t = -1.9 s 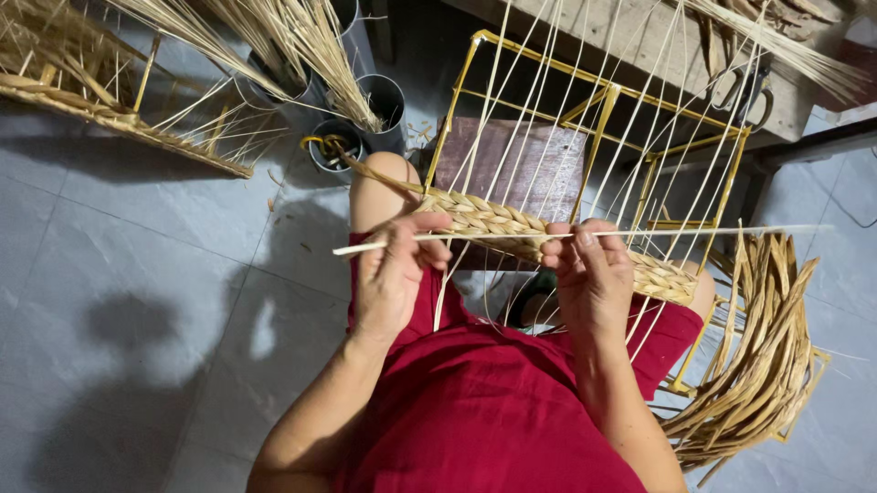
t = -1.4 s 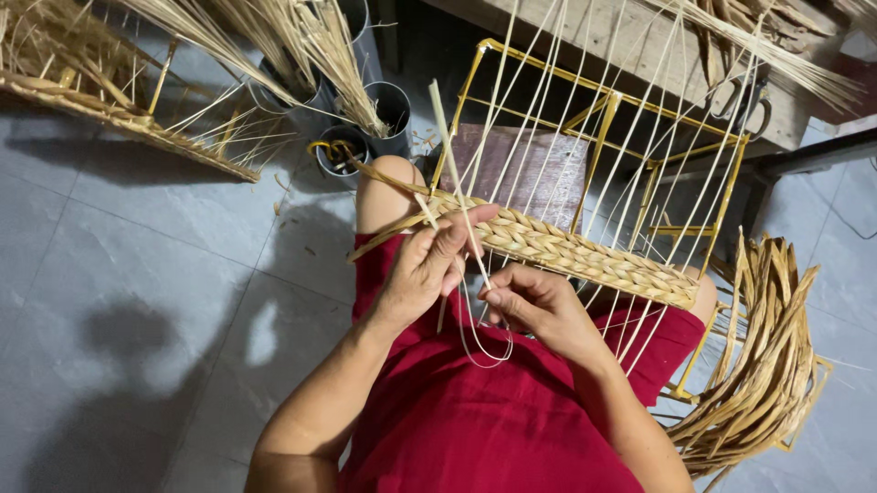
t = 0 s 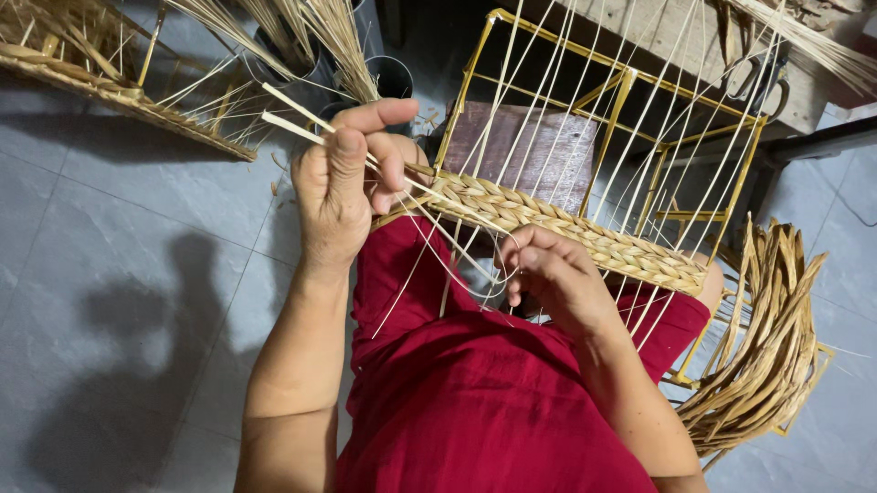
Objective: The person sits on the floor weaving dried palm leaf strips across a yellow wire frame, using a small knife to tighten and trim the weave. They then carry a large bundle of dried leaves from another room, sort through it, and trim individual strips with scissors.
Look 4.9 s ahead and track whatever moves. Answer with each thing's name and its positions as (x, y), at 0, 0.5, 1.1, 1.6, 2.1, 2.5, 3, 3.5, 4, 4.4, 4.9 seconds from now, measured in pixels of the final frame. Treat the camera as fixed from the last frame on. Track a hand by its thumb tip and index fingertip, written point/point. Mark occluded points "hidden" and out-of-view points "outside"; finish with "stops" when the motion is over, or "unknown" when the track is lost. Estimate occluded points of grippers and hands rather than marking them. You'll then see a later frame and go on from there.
yellow wire frame with woven band: (596, 192) (596, 192) (596, 192) (568, 149) (571, 150) (583, 143) (586, 137) (596, 147) (601, 152) (606, 158) (622, 159)
thin pale reed strip: (493, 288) (526, 221) hidden hidden (427, 71) (439, 62) (451, 50) (457, 64) (458, 104) (464, 104) (482, 102)
left hand: (347, 132)/(404, 118) (308, 135)/(369, 125) (399, 196)/(413, 195) (403, 179)/(400, 156) (412, 161)/(404, 145) (432, 138)/(418, 136) (427, 126)/(418, 128) (438, 137)/(428, 132) (444, 143)/(453, 139) (453, 142)/(454, 131) (461, 139)/(472, 118)
right hand: (525, 252)/(510, 256) (533, 226)/(527, 227) (778, 62)/(755, 50) (424, 112)/(419, 108) (422, 133)/(416, 133) (425, 117)/(424, 117) (424, 110)/(428, 109) (439, 116)/(442, 109) (479, 115)/(468, 106) (486, 127)/(496, 128) (516, 152)/(556, 157)

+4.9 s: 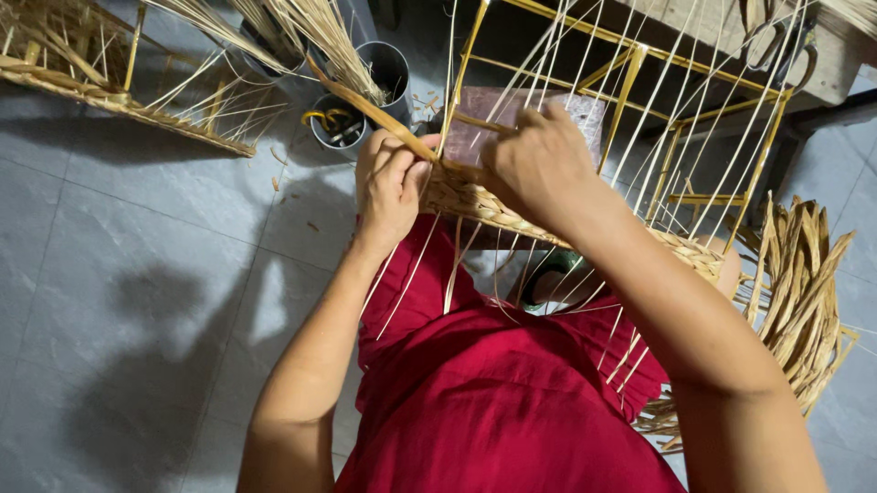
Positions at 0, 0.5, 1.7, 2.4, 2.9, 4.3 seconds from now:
thin pale reed strip: (444, 123) (447, 109) (444, 99) (440, 104) (448, 95) (448, 95)
left hand: (424, 163)/(434, 141) (442, 162)/(454, 158) (447, 143)/(454, 135) (462, 138)/(462, 149) (461, 139)/(463, 151) (475, 151)/(477, 147)
right hand: (483, 174)/(526, 178) (499, 219)/(496, 202) (518, 125)/(486, 127) (510, 189)/(531, 189) (536, 195)/(532, 192) (550, 145)/(537, 143)

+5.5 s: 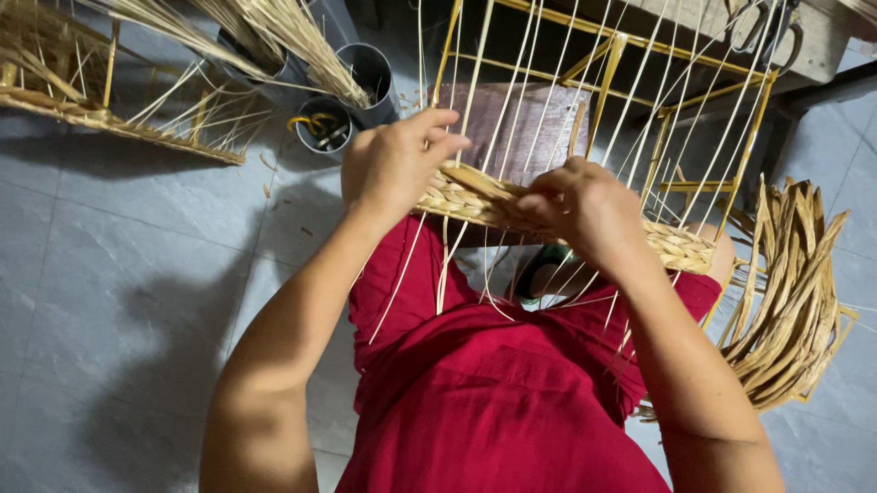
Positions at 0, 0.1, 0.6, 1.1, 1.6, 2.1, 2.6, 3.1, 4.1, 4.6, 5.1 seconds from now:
yellow wire frame with woven band: (582, 164) (580, 165) (580, 180) (579, 174) (582, 173) (591, 173) (595, 173) (594, 181) (604, 170) (605, 183) (608, 196)
left hand: (460, 136)/(455, 118) (468, 146)/(465, 129) (480, 162)/(471, 168) (465, 160)/(463, 159) (469, 164)/(478, 161) (494, 156)/(495, 168) (486, 137)/(476, 129) (502, 182)/(503, 178) (510, 176)/(506, 174) (516, 156)/(521, 157) (421, 205)/(424, 190)
right hand: (528, 205)/(539, 185) (506, 221)/(514, 202) (546, 164)/(548, 155) (498, 139)/(499, 147) (534, 148)/(498, 146) (543, 193)/(552, 183) (551, 205)/(558, 192) (594, 199)/(597, 191) (573, 156)/(559, 153) (560, 208)/(581, 212) (721, 239)/(719, 233)

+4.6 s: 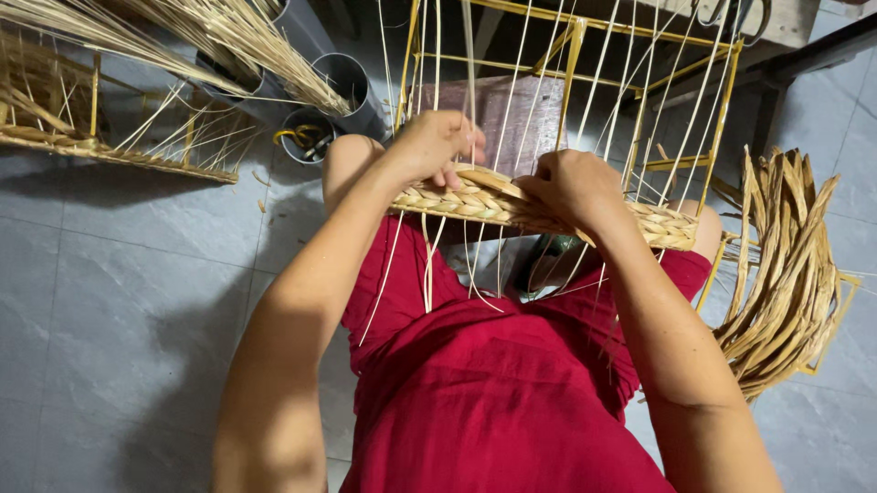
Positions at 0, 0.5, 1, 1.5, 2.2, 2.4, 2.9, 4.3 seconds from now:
yellow wire frame with woven band: (555, 151) (553, 160) (511, 169) (716, 224) outside outside outside outside
left hand: (471, 134)/(478, 136) (383, 192)/(386, 178) (371, 217)/(377, 195) (514, 263)/(519, 205) (730, 261)/(753, 256) (732, 250)/(756, 245) (732, 216)/(758, 209) (737, 234)/(764, 227)
right hand: (519, 182)/(542, 186) (684, 200)/(682, 195) (664, 251)/(666, 233) outside outside outside outside outside

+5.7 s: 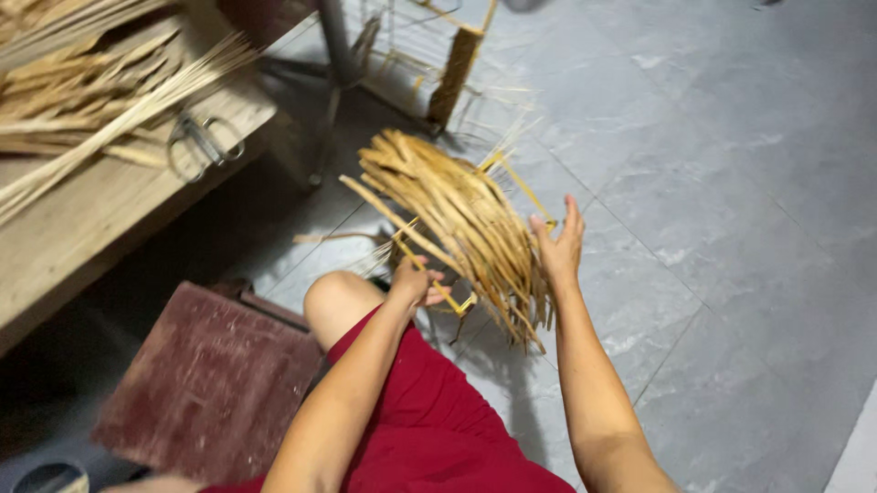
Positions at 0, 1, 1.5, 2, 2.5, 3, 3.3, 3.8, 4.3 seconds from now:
yellow wire frame with short spokes: (473, 240) (415, 169) (425, 141) stops
loose bunch of curved dried leaves: (459, 219) (408, 155) (423, 109) stops
maroon square wooden stool: (208, 390) (208, 390) (208, 390) (208, 390) (182, 400) (204, 362) (183, 344) stops
bundle of thin pale reeds: (96, 140) (96, 140) (96, 140) (96, 140) (96, 140) (96, 140) (96, 140) (22, 127) outside
left hand: (437, 270)/(429, 249) (368, 176)/(345, 159) (368, 192)/(339, 177) (196, 426)/(172, 414) outside outside outside outside outside
right hand: (527, 221)/(572, 193) (433, 100)/(443, 83) (457, 91)/(468, 71) (239, 313)/(223, 286) (157, 399)/(148, 369) (120, 331)/(96, 296) outside outside outside

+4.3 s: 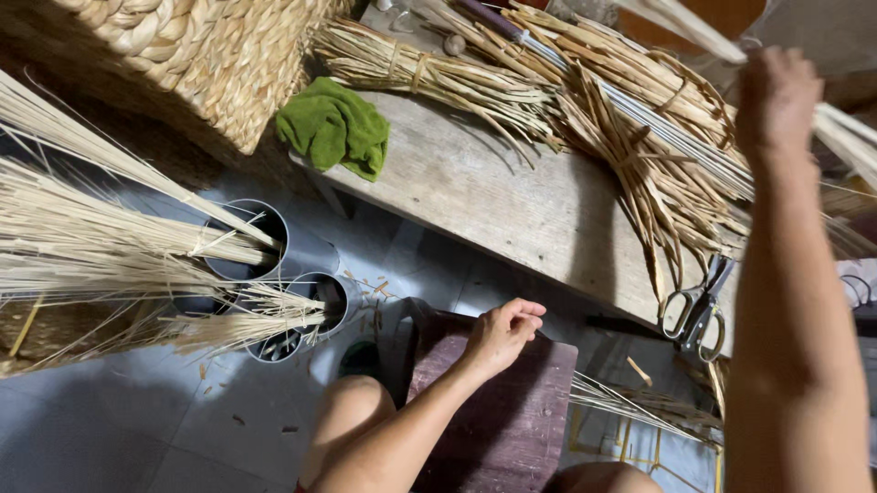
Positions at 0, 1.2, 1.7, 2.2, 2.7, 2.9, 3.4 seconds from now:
bundle of thin pale reeds: (774, 85) (705, 169) (705, 169) hidden hidden hidden hidden
tied bundle of pale greenish leaves: (438, 79) hidden (507, 61) stops
tied bundle of tan dried leaves: (630, 157) (630, 157) (648, 120) (497, 125) (497, 125) (497, 125) hidden
grey pipe holder with reeds: (274, 281) (274, 281) (274, 281) (274, 281) (274, 281) (298, 254) (331, 230)
left hand: (536, 319)/(539, 310) (532, 312)/(533, 302) (529, 315)/(532, 308) (546, 287)/(551, 283) (441, 276)/(451, 266) (380, 251)/(390, 243) (330, 248)/(337, 238)

